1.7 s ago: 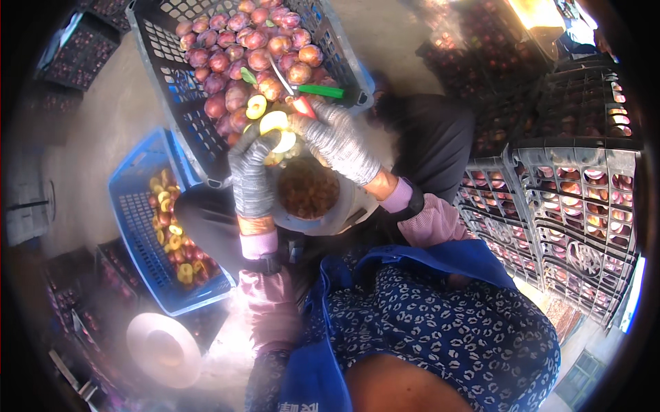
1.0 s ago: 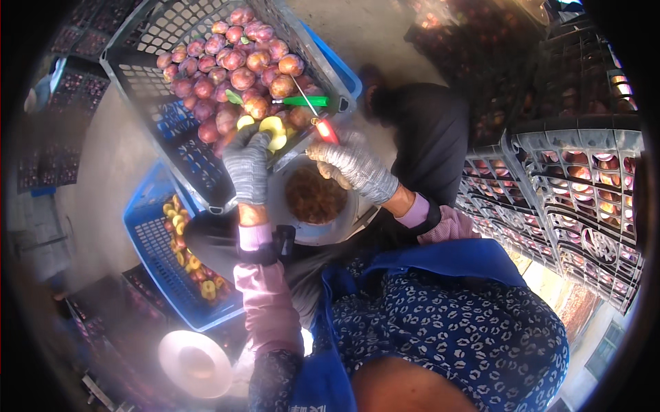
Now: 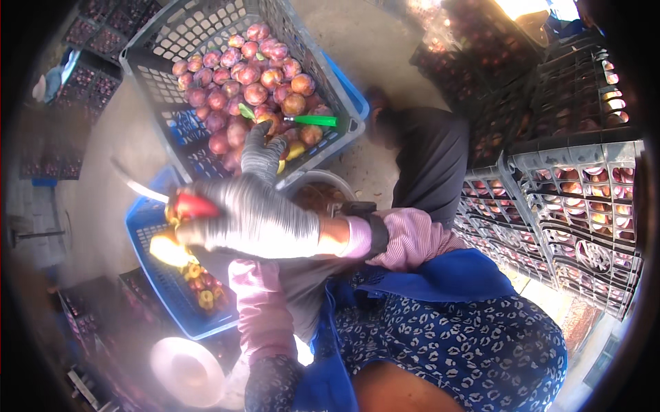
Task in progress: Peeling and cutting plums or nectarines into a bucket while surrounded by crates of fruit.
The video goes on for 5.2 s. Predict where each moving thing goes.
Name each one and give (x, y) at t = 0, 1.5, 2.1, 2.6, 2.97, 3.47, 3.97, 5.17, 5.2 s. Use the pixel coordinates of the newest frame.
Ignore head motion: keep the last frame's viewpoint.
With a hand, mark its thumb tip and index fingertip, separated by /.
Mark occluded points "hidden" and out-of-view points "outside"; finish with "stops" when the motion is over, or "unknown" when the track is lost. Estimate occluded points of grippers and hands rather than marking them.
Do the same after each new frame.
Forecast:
red-handled paring knife: (173, 201) (349, 169) (342, 248) (338, 254) (345, 247) (339, 229) (340, 222) (352, 248) (352, 247)
large red-orange plum: (268, 123) (320, 197) (308, 232) (309, 234) (316, 243) (321, 235) (325, 229) (322, 236) (322, 236)
left hand: (280, 139)/(269, 128) (349, 219)/(310, 164) (335, 245)/(298, 210) (334, 243)/(306, 214) (353, 270)/(310, 214) (338, 251)/(318, 215) (344, 243)/(327, 211) (335, 265)/(312, 212) (336, 264)/(313, 212)
right hand: (193, 219)/(198, 215) (341, 202)/(331, 201) (356, 255)/(357, 279) (344, 263)/(348, 270) (345, 264)/(352, 277) (342, 251)/(351, 232) (342, 243)/(349, 224) (355, 266)/(356, 247) (355, 266)/(356, 249)

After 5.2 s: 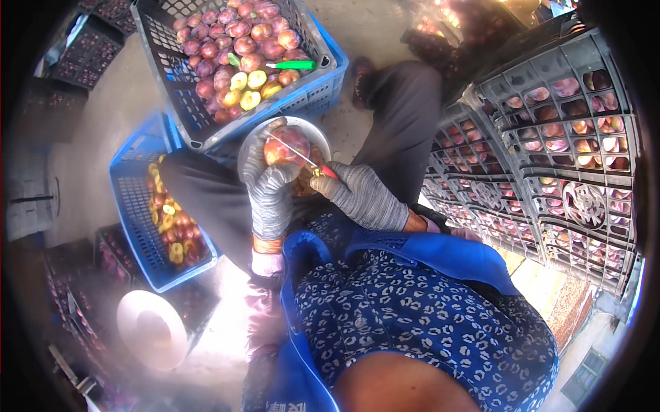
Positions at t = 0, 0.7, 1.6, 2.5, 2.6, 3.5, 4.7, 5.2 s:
red-handled paring knife: (317, 167) (321, 163) (319, 160) (311, 158) (310, 158) (318, 164) (334, 163) (332, 169)
large red-orange plum: (287, 148) (291, 144) (289, 140) (278, 134) (281, 132) (287, 136) (307, 142) (306, 145)
left hand: (292, 164)/(281, 126) (292, 149)/(287, 128) (290, 147)/(302, 132) (268, 138)/(291, 118) (264, 132)/(295, 122) (239, 130)/(295, 120) (321, 141)/(304, 124) (321, 148)/(305, 132)
right hand: (316, 181)/(322, 175) (314, 182)/(321, 177) (316, 184)/(313, 176) (307, 174)/(302, 179) (305, 176)/(301, 185) (314, 183)/(315, 179) (325, 180)/(336, 191) (323, 186)/(324, 188)

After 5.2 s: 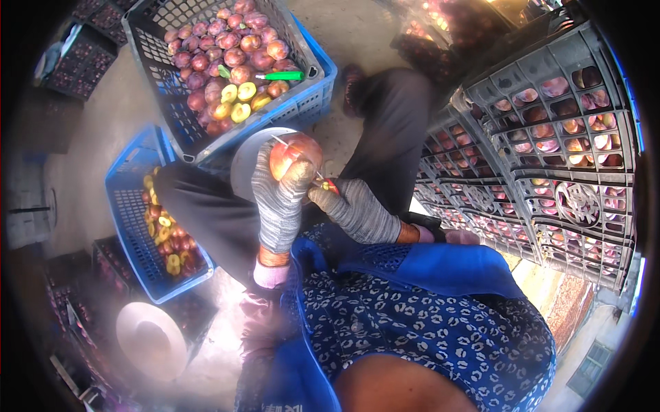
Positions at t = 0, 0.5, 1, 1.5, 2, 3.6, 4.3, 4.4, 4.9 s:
red-handled paring knife: (322, 180) (313, 175) (317, 173) (326, 175) (322, 183) (302, 174) (300, 171) (297, 172) (295, 167)
large red-orange plum: (295, 158) (291, 152) (288, 150) (291, 153) (285, 159) (282, 155) (274, 160) stops
left hand: (309, 161)/(294, 145) (278, 157)/(296, 138) (274, 159)/(294, 132) (312, 161)/(294, 135) (310, 176)/(286, 134) (272, 146)/(288, 134) (271, 159)/(282, 141) (267, 157)/(279, 139) (267, 150)/(282, 137)
right hand: (313, 198)/(315, 199) (305, 199)/(307, 187) (309, 192)/(312, 193) (316, 191)/(319, 209) (313, 201)/(319, 211) (301, 191)/(292, 180) (301, 194)/(313, 212) (296, 189)/(312, 215) (300, 176)/(304, 207)

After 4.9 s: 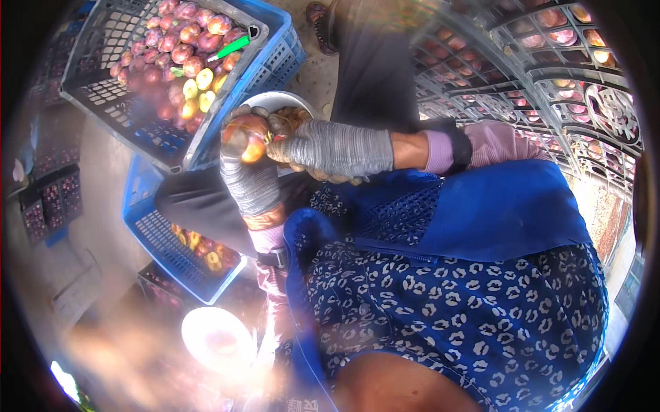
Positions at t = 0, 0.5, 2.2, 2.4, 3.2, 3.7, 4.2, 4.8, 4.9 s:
red-handled paring knife: (270, 137) (272, 130) (272, 132) (283, 139) (274, 136) (272, 135) (270, 134) (300, 124) (288, 90)
large red-orange plum: (245, 137) (249, 130) (258, 128) (264, 129) (257, 131) (255, 132) (254, 132) (230, 142) (240, 142)
left hand: (232, 134)/(247, 111) (235, 132)/(246, 108) (243, 124)/(260, 103) (239, 126)/(262, 105) (239, 122)/(255, 102) (235, 125)/(251, 108) (229, 126)/(247, 111) (205, 139)/(224, 124) (219, 140)/(230, 120)
right hand: (277, 145)/(297, 173) (274, 134)/(301, 168) (284, 141)/(290, 160) (287, 156)/(284, 150) (280, 153)/(297, 176) (276, 139)/(299, 168) (269, 149)/(293, 168) (303, 140)/(321, 155) (296, 117)/(310, 136)

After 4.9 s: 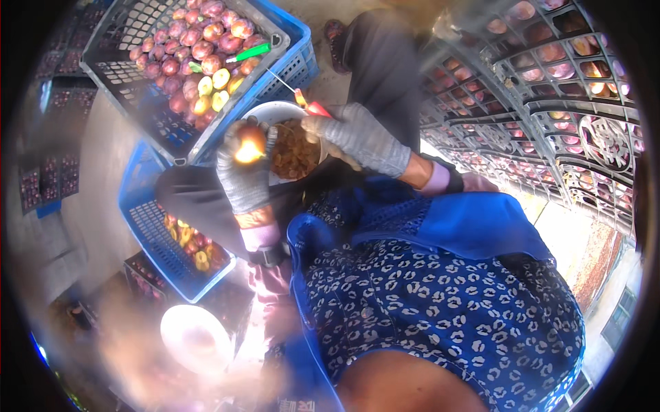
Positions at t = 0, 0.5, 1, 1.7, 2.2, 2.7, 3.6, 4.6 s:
red-handled paring knife: (302, 101) (280, 99) (252, 111) (262, 112) (257, 99) (268, 68) (288, 89) (322, 48)
large red-orange plum: (249, 144) (283, 132) (270, 132) (274, 133) (274, 121) (266, 106) (263, 112) (205, 115)
left hand: (230, 138)/(242, 122) (250, 126)/(269, 112) (238, 123)/(250, 106) (236, 109)/(261, 100) (244, 110)/(257, 97) (234, 95)/(247, 85) (237, 129)/(244, 116) (208, 71)/(206, 66)
right hand: (306, 127)/(315, 147) (279, 143)/(283, 114) (270, 156)/(267, 103) (281, 153)/(267, 100) (268, 146)/(273, 95) (247, 117)/(264, 92) (274, 66)/(261, 94) (324, 51)/(309, 71)

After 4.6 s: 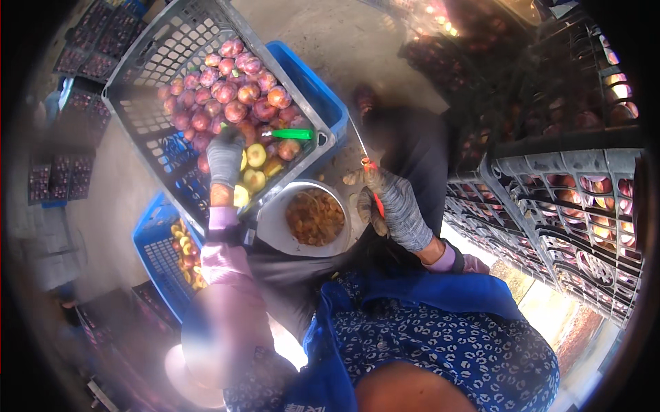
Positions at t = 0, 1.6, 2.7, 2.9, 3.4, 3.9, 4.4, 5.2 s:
red-handled paring knife: (368, 163) (348, 229) (315, 263) (319, 243) (326, 236) (312, 222) (326, 238) (326, 245)
small dark red plum: (231, 134) (297, 240) (290, 249) (296, 252) (310, 264) (308, 263) (292, 240) (305, 256)
left hand: (241, 136)/(238, 128) (321, 244)/(294, 215) (288, 259)/(280, 224) (294, 266)/(287, 231) (305, 252)/(303, 238) (307, 243)/(307, 234) (265, 240)/(276, 221) (301, 259)/(302, 237)
right hand: (372, 172)/(352, 181) (342, 257)/(333, 239) (327, 261)/(325, 285) (328, 247)/(324, 274) (334, 243)/(331, 265) (325, 241)/(333, 218) (329, 244)/(329, 265) (321, 263)/(320, 255)

